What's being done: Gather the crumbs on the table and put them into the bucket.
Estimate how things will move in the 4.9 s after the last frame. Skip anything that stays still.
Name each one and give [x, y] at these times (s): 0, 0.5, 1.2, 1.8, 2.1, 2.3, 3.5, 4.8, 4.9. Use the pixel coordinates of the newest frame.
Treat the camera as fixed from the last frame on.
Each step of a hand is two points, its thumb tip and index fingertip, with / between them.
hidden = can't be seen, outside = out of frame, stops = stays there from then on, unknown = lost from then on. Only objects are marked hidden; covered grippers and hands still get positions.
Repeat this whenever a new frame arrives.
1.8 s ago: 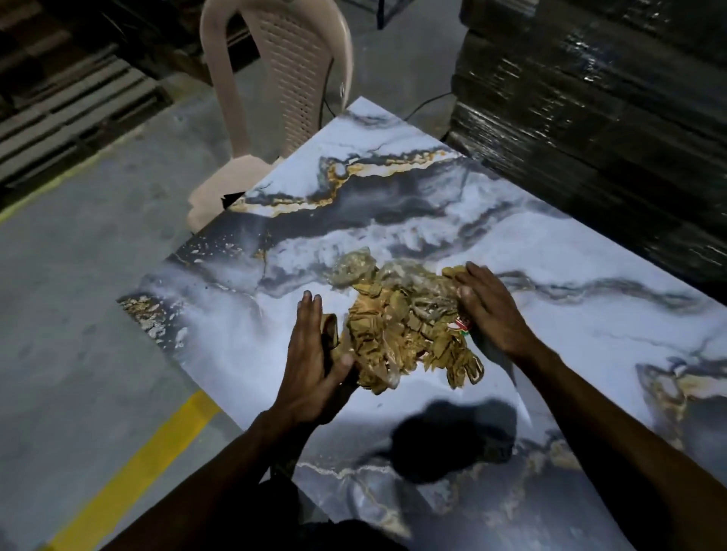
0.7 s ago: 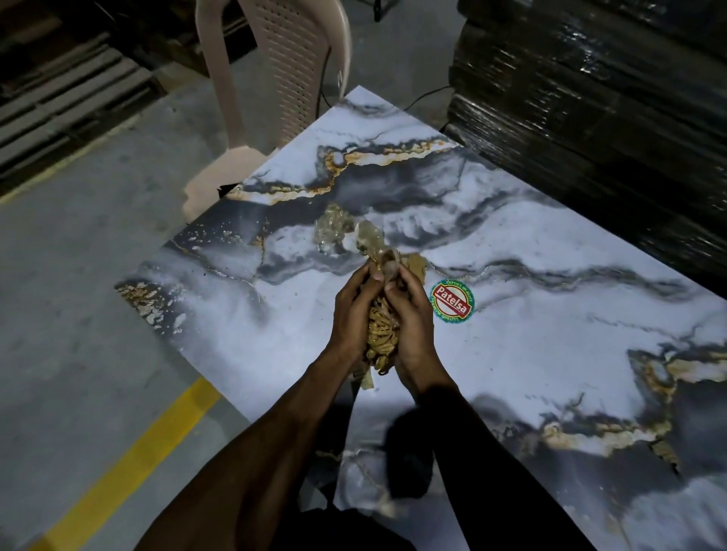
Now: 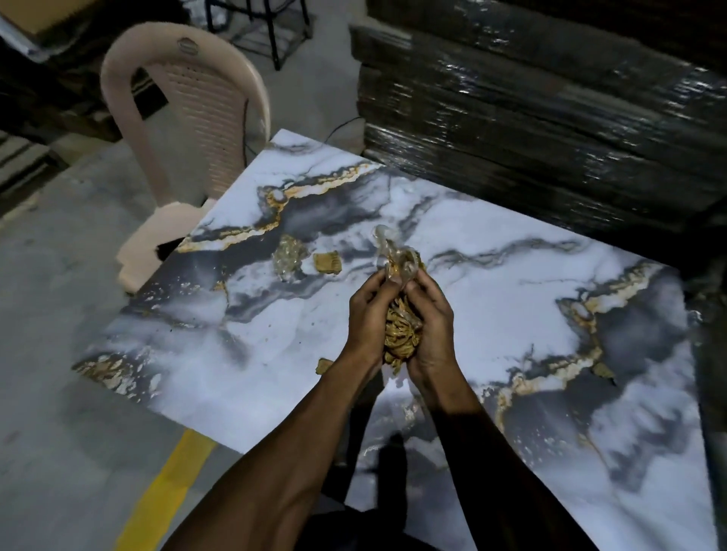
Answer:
pile of cardboard and plastic scraps: [400, 316] [419, 379] outside outside outside outside outside outside outside
left hand: [398, 280]/[406, 269] [443, 337]/[459, 329] outside outside outside outside outside [348, 426]/[352, 391] [349, 401]/[350, 356]
right hand: [404, 286]/[401, 268] [446, 350]/[451, 326] outside outside outside outside outside [449, 522]/[455, 483] [433, 488]/[439, 455]

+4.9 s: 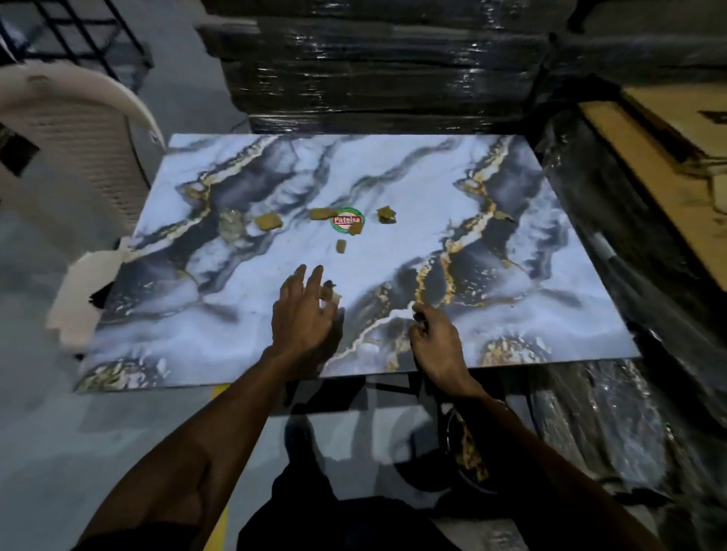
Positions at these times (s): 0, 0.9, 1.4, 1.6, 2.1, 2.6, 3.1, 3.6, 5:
crumpled clear plastic wad: [232, 225] [232, 225] [232, 225] [232, 225] [232, 225] [232, 225] [230, 216] [229, 233] [429, 315]
square cardboard scrap: [268, 222] [268, 222] [268, 222] [268, 222] [268, 222] [268, 222] [268, 222] [262, 221] [482, 328]
oblong cardboard scrap: [321, 214] [321, 214] [321, 214] [321, 214] [319, 214] [316, 219] [309, 219] hidden [478, 353]
small folded cardboard scrap: [298, 290] [298, 290] [286, 294] [286, 295] [284, 290] [236, 285] hidden hidden hidden
left hand: [332, 298]/[319, 269] [252, 238]/[252, 230] [260, 250]/[264, 253] [261, 257]/[269, 256] [285, 272]/[274, 271] [229, 261]/[241, 259] [240, 210]/[214, 202] [233, 231]/[220, 237] [435, 304]/[432, 310]
right hand: [417, 327]/[414, 308] [344, 217]/[374, 206] [341, 263]/[337, 246] [340, 258]/[334, 252] [333, 213]/[334, 217] [333, 231]/[325, 218] [311, 221]/[315, 219] [269, 223]/[257, 205] [480, 330]/[479, 323]

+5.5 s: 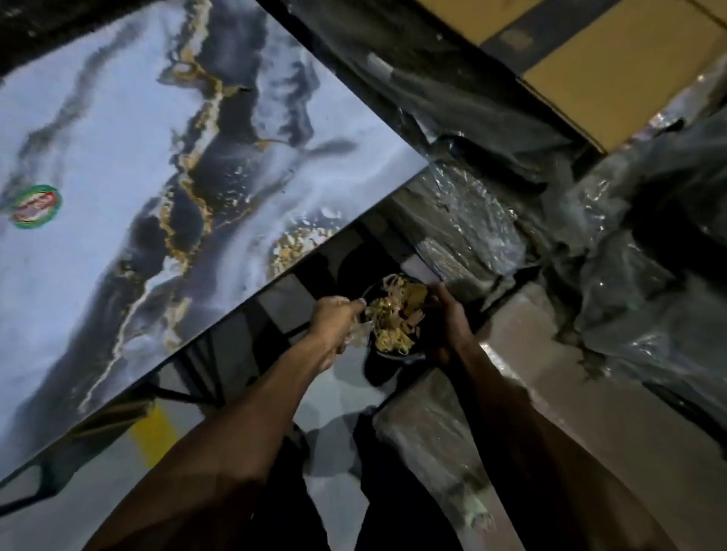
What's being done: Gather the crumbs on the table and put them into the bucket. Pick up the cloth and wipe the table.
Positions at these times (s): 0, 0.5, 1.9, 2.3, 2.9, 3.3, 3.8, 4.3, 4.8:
crumpled clear plastic wad: [356, 329] [377, 316] [395, 298] [395, 298] hidden hidden hidden hidden hidden
left hand: [361, 298]/[346, 311] [367, 312]/[373, 316] [380, 310]/[388, 310] [323, 344]/[333, 344] [69, 509]/[70, 519] outside outside outside outside
right hand: [440, 285]/[407, 291] [436, 307]/[412, 305] [433, 316]/[411, 320] [395, 334]/[389, 331] [188, 431]/[180, 424] outside outside outside outside

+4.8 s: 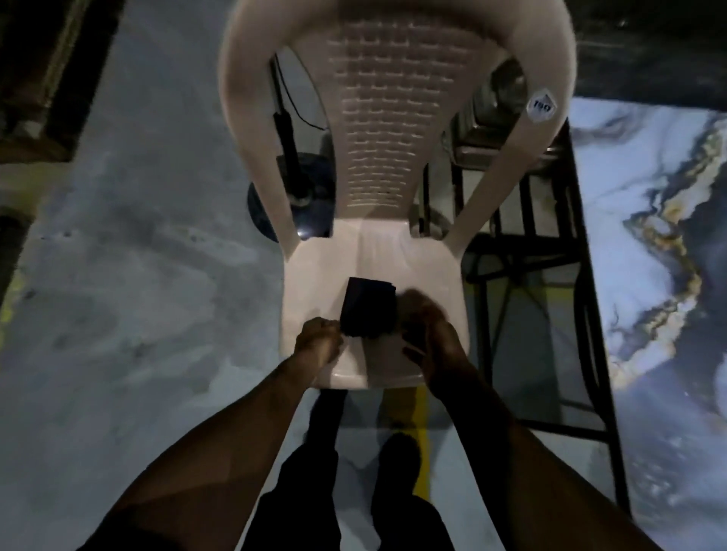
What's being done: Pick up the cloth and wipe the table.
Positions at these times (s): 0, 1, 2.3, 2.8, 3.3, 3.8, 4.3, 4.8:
dark navy cloth: [368, 307] [363, 299] [430, 491] outside [645, 470] [636, 335] [644, 460] [639, 498]
left hand: [339, 329]/[340, 331] [353, 293]/[371, 282] [371, 458]/[393, 427] outside/[646, 485] [565, 436]/[579, 443] [502, 403]/[523, 438] [492, 475]/[496, 479] [479, 530]/[492, 533]
right hand: [418, 301]/[408, 305] [443, 287]/[427, 298] [533, 524]/[517, 483] outside [716, 491]/[703, 429] [614, 352]/[607, 293] [616, 493]/[607, 419] [610, 534]/[612, 459]

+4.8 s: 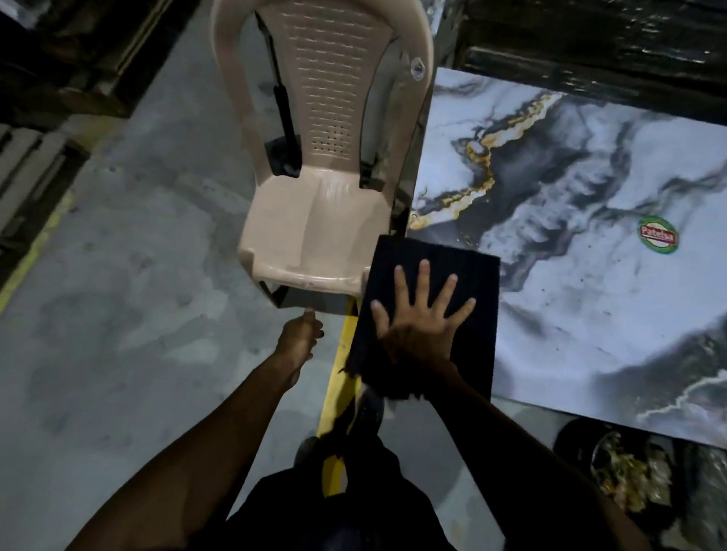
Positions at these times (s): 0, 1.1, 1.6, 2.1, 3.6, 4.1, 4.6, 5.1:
dark navy cloth: [427, 318] [528, 356] [486, 334] [503, 306] [495, 265] [538, 344] [581, 375] [576, 354]
left hand: [309, 308]/[324, 324] [367, 299]/[373, 307] [368, 270]/[383, 284] [415, 261]/[400, 245] [412, 265]/[392, 252] [415, 261]/[396, 248] [417, 257]/[403, 245] [419, 252]/[403, 242]
right hand: [377, 301]/[401, 274] [484, 338]/[507, 313] [435, 317]/[451, 287] [447, 303]/[461, 280] [451, 247]/[453, 223] [490, 308]/[514, 285] [538, 329]/[567, 312] [532, 311]/[559, 289]

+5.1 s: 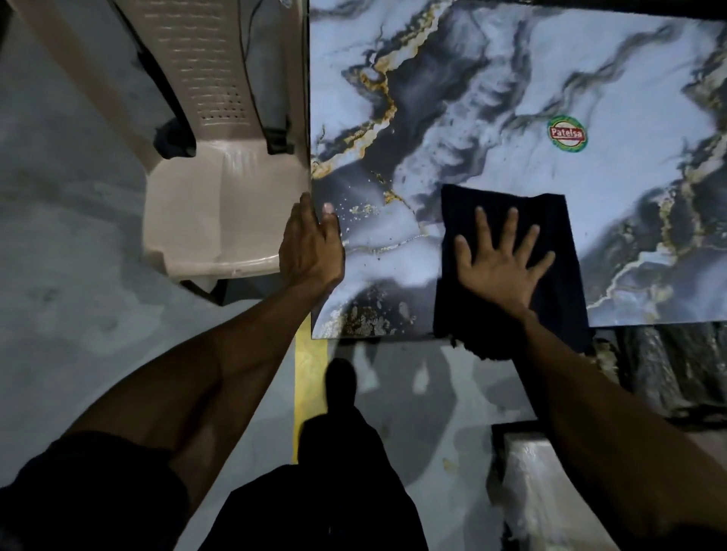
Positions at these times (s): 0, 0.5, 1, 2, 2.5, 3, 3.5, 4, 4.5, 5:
dark navy cloth: [509, 270] [413, 236] [388, 152] [361, 112] [357, 11] [403, 65] [411, 45] [500, 33] [496, 76] [409, 126]
left hand: [323, 200]/[310, 196] [319, 198]/[309, 192] [330, 191]/[296, 184] [330, 158]/[291, 177] [327, 164]/[289, 179] [331, 162]/[289, 167] [353, 118]/[312, 107] [353, 119]/[314, 109] [351, 114]/[317, 113] [348, 118]/[315, 106]
right hand: [458, 238]/[482, 209] [347, 265]/[347, 220] [353, 196]/[325, 165] [338, 151]/[315, 128] [318, 11]/outside [353, 61]/[358, 33] [362, 30]/[369, 6] [466, 8]/outside [455, 53]/[471, 33] [366, 117]/[369, 86]

